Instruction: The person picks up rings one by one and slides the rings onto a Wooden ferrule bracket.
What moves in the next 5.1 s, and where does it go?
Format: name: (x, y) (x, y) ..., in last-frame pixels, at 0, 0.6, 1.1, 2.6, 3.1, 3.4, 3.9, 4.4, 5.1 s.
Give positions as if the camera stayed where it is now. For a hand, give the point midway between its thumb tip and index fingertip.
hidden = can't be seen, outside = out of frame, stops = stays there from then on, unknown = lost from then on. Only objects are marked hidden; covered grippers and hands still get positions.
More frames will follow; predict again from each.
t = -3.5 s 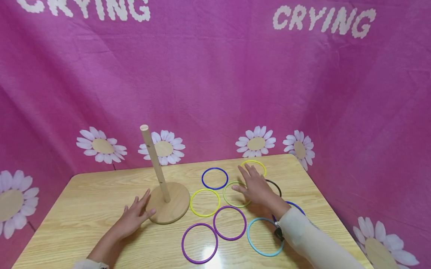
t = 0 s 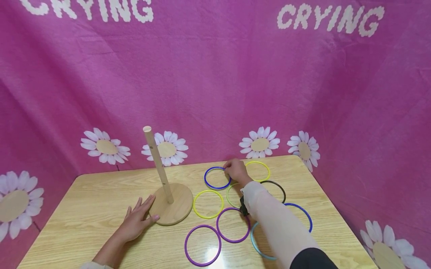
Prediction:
blue plastic ring: (218, 178) (216, 173) (210, 167) (180, 136) (164, 132) (160, 139) (163, 156) (166, 172) (173, 189)
right hand: (228, 168) (226, 164) (220, 158) (193, 126) (180, 122) (178, 127) (180, 143) (182, 158) (187, 175)

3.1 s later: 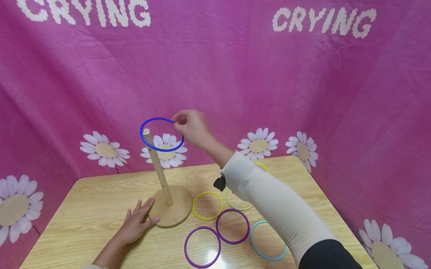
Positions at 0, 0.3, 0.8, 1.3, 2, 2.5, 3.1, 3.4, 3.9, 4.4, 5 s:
blue plastic ring: (162, 134) (159, 141) (161, 158) (165, 174) (172, 191) (172, 201) stops
right hand: (178, 124) (176, 129) (178, 145) (181, 160) (186, 177) (187, 186) (185, 189) (184, 189) (188, 186) (200, 186) (208, 190)

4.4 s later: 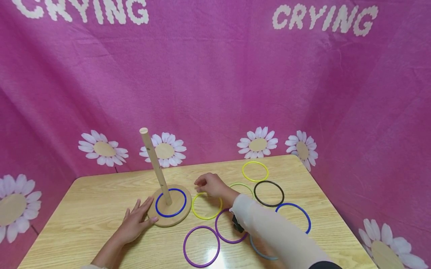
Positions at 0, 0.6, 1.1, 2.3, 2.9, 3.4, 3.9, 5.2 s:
yellow plastic ring: (207, 205) (207, 205) (207, 204) (206, 200) (201, 183) (192, 165) (183, 144) (155, 143)
right hand: (199, 186) (207, 189) (208, 189) (209, 185) (204, 171) (197, 156) (189, 136) (168, 133)

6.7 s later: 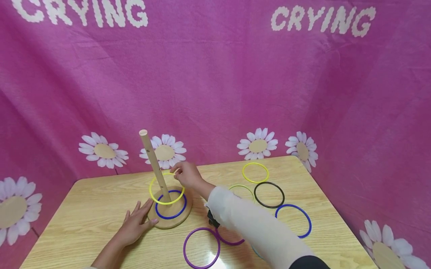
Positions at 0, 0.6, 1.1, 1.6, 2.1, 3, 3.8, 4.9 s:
yellow plastic ring: (167, 188) (169, 200) (171, 202) stops
right hand: (178, 173) (184, 185) (185, 188) (185, 190) (186, 190) (194, 208) (199, 227) (200, 223)

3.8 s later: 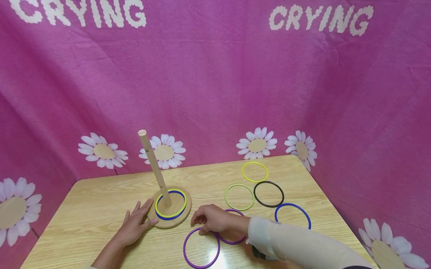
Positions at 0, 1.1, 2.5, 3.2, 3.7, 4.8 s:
purple plastic ring: (201, 248) (199, 245) (184, 199) (163, 159) (151, 141) (163, 169)
right hand: (199, 226) (200, 223) (194, 181) (180, 145) (173, 131) (181, 159)

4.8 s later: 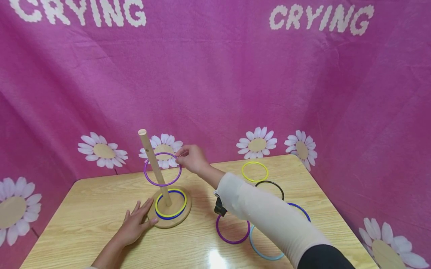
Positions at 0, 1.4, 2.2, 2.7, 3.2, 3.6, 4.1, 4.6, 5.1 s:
purple plastic ring: (163, 169) (170, 201) stops
right hand: (181, 158) (187, 190) (187, 191) (196, 183) (214, 175) (231, 168) (248, 161) (262, 161) (265, 166)

